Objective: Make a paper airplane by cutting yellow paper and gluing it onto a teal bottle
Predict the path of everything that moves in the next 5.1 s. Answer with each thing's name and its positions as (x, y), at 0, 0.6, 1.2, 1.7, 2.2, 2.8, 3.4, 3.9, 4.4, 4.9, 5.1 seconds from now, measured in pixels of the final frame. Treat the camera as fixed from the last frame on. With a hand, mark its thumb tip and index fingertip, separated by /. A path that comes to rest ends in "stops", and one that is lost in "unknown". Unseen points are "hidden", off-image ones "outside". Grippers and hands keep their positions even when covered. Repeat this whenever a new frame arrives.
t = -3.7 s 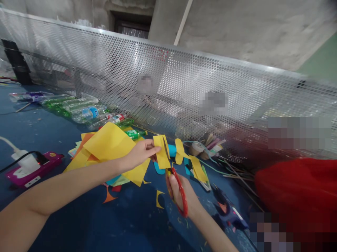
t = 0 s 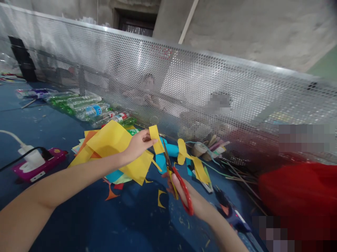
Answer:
yellow rectangular paper strip: (156, 139) (158, 141) (158, 141) (157, 140) (157, 140) (162, 149) (162, 149) (161, 150) (163, 153) (163, 154) (164, 155)
left hand: (157, 140)/(157, 135) (159, 141)/(158, 137) (160, 141)/(160, 137) (159, 140)/(158, 137) (159, 140)/(159, 137) (165, 150)/(165, 145) (166, 151)/(166, 147) (164, 140)/(164, 149) (165, 143)/(162, 152) (166, 144)/(166, 153) (167, 145)/(166, 154)
right hand: (170, 175)/(162, 177) (171, 176)/(164, 182) (170, 173)/(169, 185) (168, 172)/(166, 181) (166, 175)/(170, 185) (171, 175)/(170, 187) (169, 173)/(170, 185) (167, 173)/(167, 182) (169, 174)/(168, 187) stops

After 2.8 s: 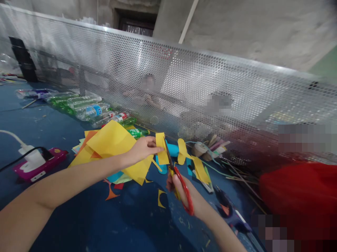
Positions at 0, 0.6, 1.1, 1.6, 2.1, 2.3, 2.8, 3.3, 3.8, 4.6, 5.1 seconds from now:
yellow rectangular paper strip: (162, 148) (162, 149) (161, 150) (163, 152) (163, 154) (164, 155) (166, 160) (166, 162) (165, 161) (149, 148) (150, 151)
red and yellow handled scissors: (175, 174) (174, 174) (174, 174) (175, 175) (176, 176) (176, 176) (177, 177) (176, 175) (175, 174) (184, 181) (195, 186)
left hand: (164, 149)/(165, 145) (166, 151)/(166, 147) (164, 140)/(164, 149) (165, 143)/(162, 152) (166, 143)/(166, 153) (167, 145)/(166, 153) (168, 149)/(168, 157) (171, 150)/(169, 160) (170, 150)/(167, 159) (151, 148)/(148, 150) (150, 153)/(149, 155)
right hand: (171, 175)/(170, 187) (169, 172)/(170, 185) (167, 173)/(167, 182) (169, 174)/(168, 187) (171, 174)/(168, 186) (171, 175)/(167, 186) (172, 175)/(168, 186) (170, 174)/(170, 187) (168, 171)/(167, 187) (175, 174)/(177, 174) (157, 172)/(151, 171)

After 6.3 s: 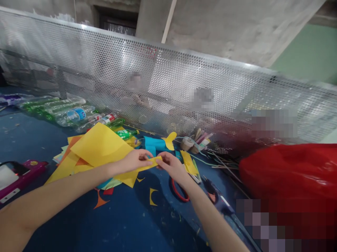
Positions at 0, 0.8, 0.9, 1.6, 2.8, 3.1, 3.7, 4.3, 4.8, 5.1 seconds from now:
yellow rectangular paper strip: (151, 163) (156, 161) (155, 163) (151, 181) stops
teal bottle airplane with yellow tail: (156, 144) (156, 144) (156, 144) (156, 145) (154, 144) (154, 145) (156, 146) (157, 150) stops
dark blue hot glue gun: (217, 198) hidden hidden (214, 194) (213, 198) (213, 196) (232, 189) (170, 161) stops
left hand: (154, 163)/(154, 158) (147, 156)/(148, 154) (147, 157)/(149, 156) (144, 149)/(142, 150) (144, 143)/(142, 142) (146, 144)/(142, 144) (146, 146)/(145, 140) (147, 153)/(148, 144) stops
right hand: (156, 160)/(157, 158) (166, 163)/(167, 162) (165, 167)/(166, 165) (208, 194)/(219, 209) (224, 206)/(217, 201) (219, 204)/(217, 200) (214, 191)/(214, 183) (164, 163)/(162, 173) (163, 162)/(163, 174) (165, 162)/(166, 175)

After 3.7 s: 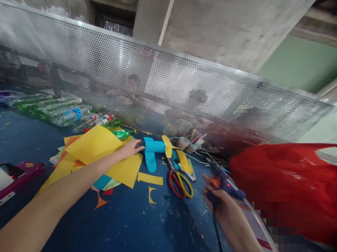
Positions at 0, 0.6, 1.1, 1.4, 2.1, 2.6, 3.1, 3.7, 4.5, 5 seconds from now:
teal bottle airplane with yellow tail: (155, 146) (156, 150) (157, 151) (157, 151) (157, 151) (158, 153) (158, 153) (158, 152) (159, 153) (155, 144)
dark blue hot glue gun: (225, 185) (170, 160) (169, 159) (171, 159) (170, 159) (178, 159) (178, 159) (169, 161) (184, 157) (206, 170)
left hand: (144, 146)/(143, 140) (145, 153)/(146, 144) (146, 155)/(148, 145) (145, 155)/(148, 145) (146, 156)/(149, 146) (146, 156)/(148, 145) (146, 156)/(148, 145) (146, 157)/(149, 147) (146, 156)/(148, 145) (143, 147)/(142, 139)
right hand: (209, 187)/(208, 180) (163, 163)/(161, 172) (162, 162)/(161, 173) (164, 162)/(164, 174) (163, 162)/(164, 176) (170, 161)/(173, 177) (170, 161)/(173, 175) (161, 163)/(163, 178) (176, 157)/(176, 169) (206, 161)/(198, 165)

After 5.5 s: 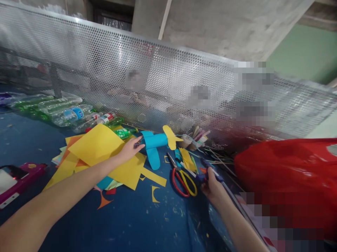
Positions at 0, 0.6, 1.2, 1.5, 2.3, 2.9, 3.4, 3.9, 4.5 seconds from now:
yellow rectangular paper strip: (154, 177) (154, 177) (156, 164) (164, 145) (157, 149) stops
teal bottle airplane with yellow tail: (156, 141) (156, 141) (158, 147) (157, 151) stops
left hand: (143, 144)/(143, 137) (144, 144)/(143, 136) (145, 149)/(147, 140) (144, 152)/(146, 141) (145, 146)/(145, 143) stops
right hand: (205, 168)/(203, 175) (188, 183)/(198, 191) (166, 168)/(165, 168) (173, 145)/(171, 144) (165, 147)/(164, 149) stops

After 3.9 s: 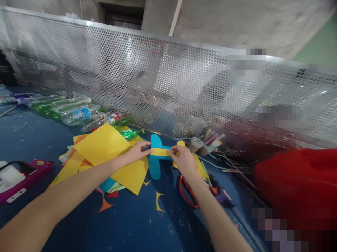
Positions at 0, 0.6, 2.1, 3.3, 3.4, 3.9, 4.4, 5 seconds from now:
left hand: (152, 150)/(151, 145) (151, 149)/(151, 144) (152, 151)/(152, 144) (152, 154)/(151, 144) (151, 155)/(151, 144) (151, 151)/(152, 145) (152, 152)/(152, 144) (149, 149)/(149, 137)
right hand: (170, 150)/(171, 152) (172, 150)/(169, 152) (162, 156)/(157, 150) (169, 153)/(167, 149) (165, 155)/(163, 151) (159, 158)/(153, 149) (161, 159)/(155, 155) (200, 145)/(195, 142)

